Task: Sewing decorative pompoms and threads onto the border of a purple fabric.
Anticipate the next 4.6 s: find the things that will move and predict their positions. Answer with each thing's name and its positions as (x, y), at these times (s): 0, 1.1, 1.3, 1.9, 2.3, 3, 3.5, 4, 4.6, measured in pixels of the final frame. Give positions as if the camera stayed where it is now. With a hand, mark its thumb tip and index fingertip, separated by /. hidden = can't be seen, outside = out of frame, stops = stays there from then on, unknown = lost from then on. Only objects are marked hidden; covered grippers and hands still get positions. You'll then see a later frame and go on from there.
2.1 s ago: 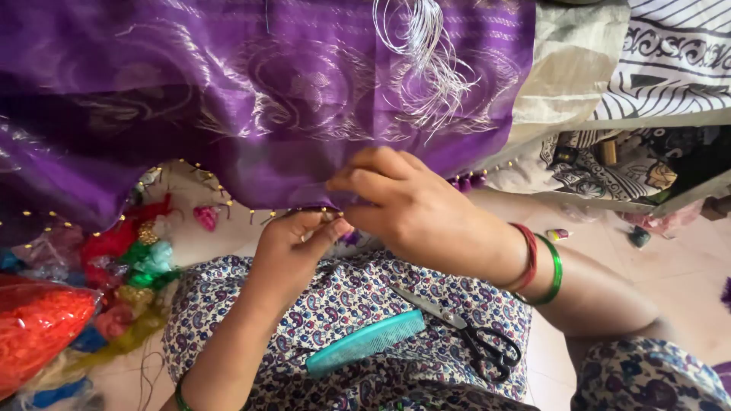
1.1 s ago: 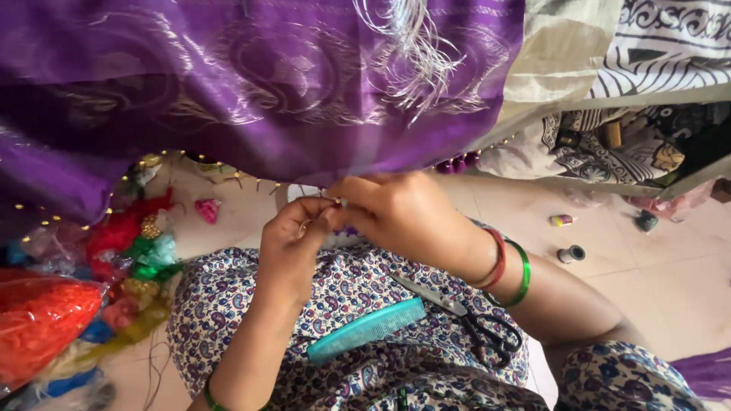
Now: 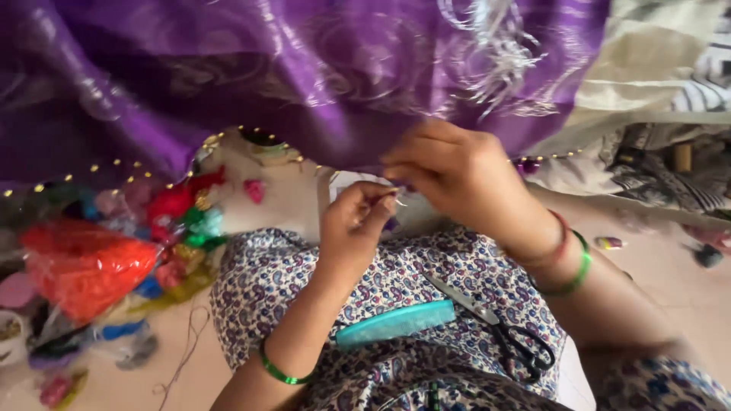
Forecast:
purple fabric with beaded border: (326, 74) (354, 59) (345, 63) (354, 69) (342, 78) stops
short silver thread: (397, 199) (387, 188) (385, 186) hidden hidden hidden hidden hidden (406, 199)
left hand: (392, 203)/(393, 194) (377, 197)/(374, 188) (379, 200)/(379, 193) (394, 198)/(386, 196) (402, 211)/(395, 203) (404, 216)/(400, 211) (394, 215)/(392, 205) (382, 207)/(384, 200) (396, 221)/(396, 218)
right hand: (395, 178)/(383, 158) (385, 187)/(377, 177) (400, 191)/(396, 182) (412, 199)/(406, 199) (411, 199)/(406, 196) (412, 201)/(415, 195) (426, 212)/(409, 191) (411, 217)/(398, 198) (420, 184)/(414, 176)

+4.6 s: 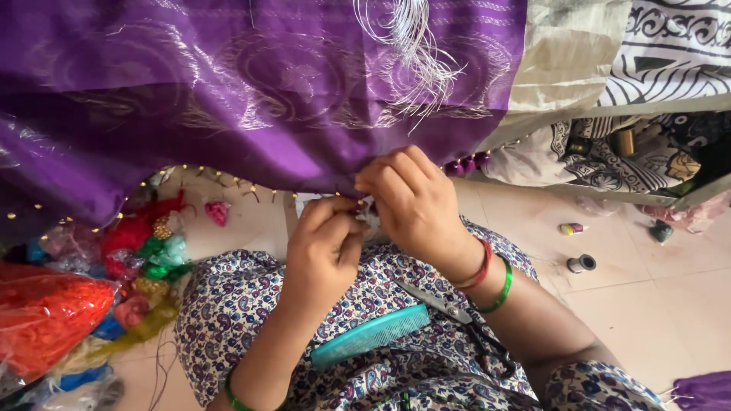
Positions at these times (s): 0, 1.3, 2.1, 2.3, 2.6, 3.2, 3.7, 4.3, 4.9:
purple fabric with beaded border: (280, 89) (280, 96) (281, 92) (274, 90) (286, 84) (280, 94) (284, 99) (278, 108) (282, 105)
short silver thread: (363, 208) (350, 201) (365, 209) hidden hidden hidden hidden (353, 221) (353, 216)
left hand: (358, 230)/(357, 227) (344, 207)/(336, 208) (358, 212)/(362, 203) (356, 216)/(359, 204) (356, 217)/(351, 211) (360, 222)/(349, 217) (370, 231)/(361, 227) (327, 208)/(324, 216) (357, 235)/(351, 235)
right hand: (375, 191)/(367, 184) (383, 208)/(367, 202) (384, 224)/(370, 215) (391, 220)/(377, 209) (373, 208)/(360, 171) (368, 216)/(359, 205) (383, 224)/(380, 218) (382, 220)/(392, 221) (395, 280)/(390, 279)

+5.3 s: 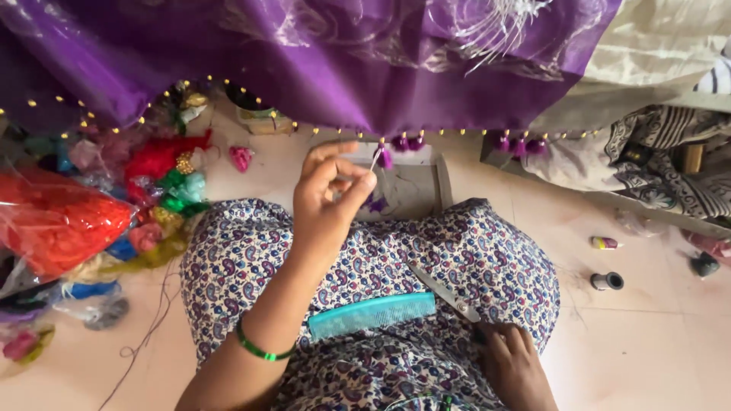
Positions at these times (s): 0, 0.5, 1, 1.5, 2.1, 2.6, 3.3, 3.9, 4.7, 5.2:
purple fabric with beaded border: (331, 55) (315, 56) (314, 55) (323, 38) (327, 36) (315, 51) (326, 51) (320, 46) stops
black-handled scissors: (471, 314) (492, 326) (436, 245) (464, 270) (494, 270) (500, 231) (444, 183) (434, 185) (429, 327) (429, 327)
short silver thread: (375, 160) (365, 151) (346, 161) hidden hidden hidden hidden hidden hidden (417, 210)
left hand: (371, 179)/(363, 181) (353, 157)/(350, 164) (336, 169)/(329, 177) (370, 136)/(377, 134) (385, 147)/(385, 138) (371, 148)/(378, 145) (363, 167)/(371, 164) (358, 170)/(366, 170) (405, 212)/(414, 210) (384, 193)/(390, 198)
right hand: (484, 354)/(481, 327) (504, 368)/(509, 345) (452, 301)/(454, 296) (465, 317)/(478, 310) (487, 310)/(504, 300) (495, 291)/(522, 260) (449, 249)/(487, 214) (445, 247)/(482, 224) (406, 243)/(398, 233) (416, 222)/(408, 226)

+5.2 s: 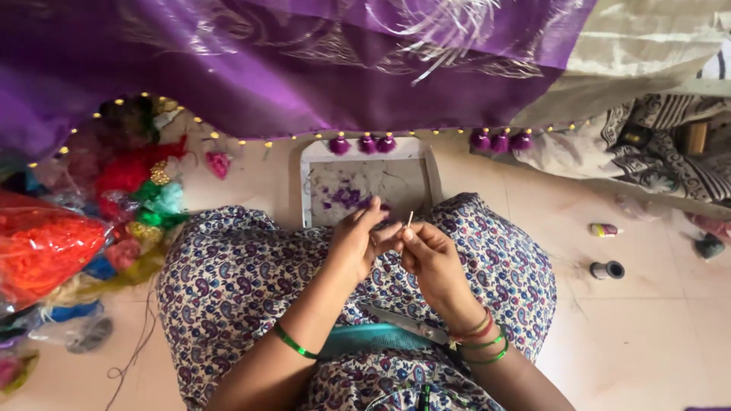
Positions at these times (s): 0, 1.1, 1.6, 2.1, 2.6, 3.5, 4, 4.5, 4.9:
purple fabric with beaded border: (291, 59) (388, 59) (280, 83) (479, 88) (494, 133) (370, 60) (313, 26) stops
green thread bundle with needle: hidden hidden hidden hidden hidden hidden hidden outside (516, 314)
small clear cup of gold beads: (632, 209) (632, 209) (684, 202) outside (579, 363) stops
left hand: (375, 203)/(383, 207) (351, 128)/(353, 124) (223, 177)/(232, 181) (473, 122)/(526, 161) (541, 212)/(536, 186) (339, 198)/(339, 198) (370, 217)/(372, 209) (427, 265)/(424, 266) (453, 338)/(448, 323)
right hand: (409, 232)/(401, 237) (690, 267)/(693, 256) (642, 244)/(648, 245) outside outside outside outside outside (661, 304)/(658, 300)

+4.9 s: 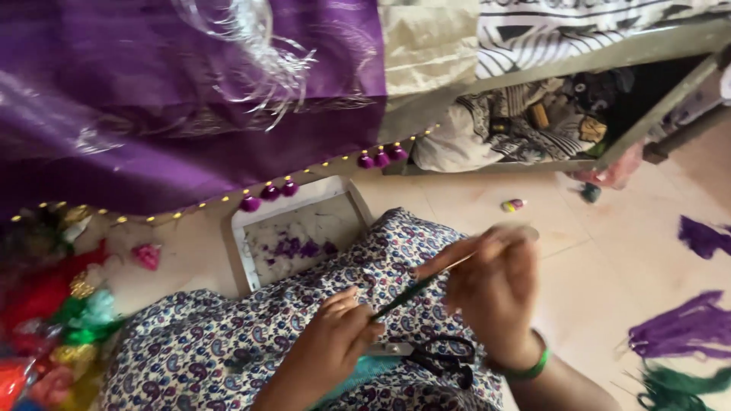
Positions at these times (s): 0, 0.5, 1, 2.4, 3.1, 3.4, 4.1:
turquoise comb: (365, 371) (365, 371) (365, 371) (491, 246) (492, 226) (475, 231) (466, 252)
green thread bundle with needle: (409, 295) (512, 244) (361, 298) (422, 275) (416, 279) (419, 282) (418, 287)
left hand: (378, 335)/(374, 324) (330, 311)/(328, 304) (328, 288)/(338, 277) (366, 313)/(368, 322) (358, 309)/(361, 316) (358, 311)/(360, 318) (360, 318)/(361, 323)
right hand: (481, 249)/(476, 247) (653, 200)/(622, 195) (370, 318)/(369, 295) (500, 270)/(506, 270) (489, 263)/(491, 260) (479, 270)/(483, 264) (481, 285)/(483, 277)

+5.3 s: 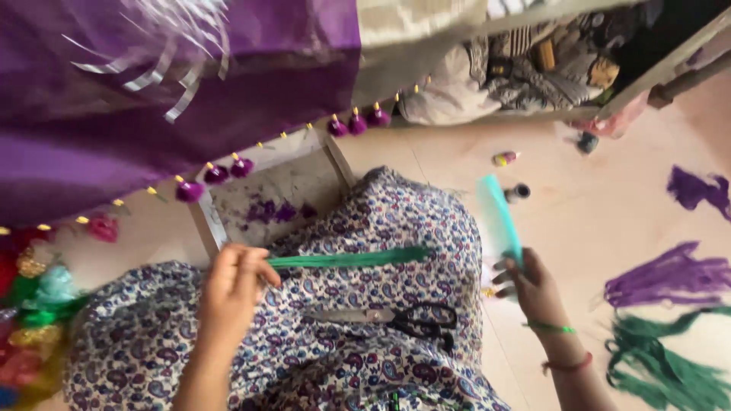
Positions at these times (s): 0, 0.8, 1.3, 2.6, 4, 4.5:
purple fabric with beaded border: (166, 91) (166, 91) (166, 91) (126, 76) (121, 86) (126, 91)
turquoise comb: (503, 223) (320, 325) stops
green thread bundle with needle: (348, 259) (445, 218) (562, 207) (462, 228) (460, 173) (457, 174)
left hand: (259, 259)/(267, 262) (385, 262)/(382, 268) (434, 135)/(434, 114) (433, 122)/(436, 127) (447, 185)/(449, 178) (447, 184)/(449, 178)
right hand: (512, 264)/(509, 259) (592, 144)/(575, 128) (647, 154)/(629, 152) (535, 189)/(521, 177) (491, 160)/(473, 151) (485, 162)/(469, 152)

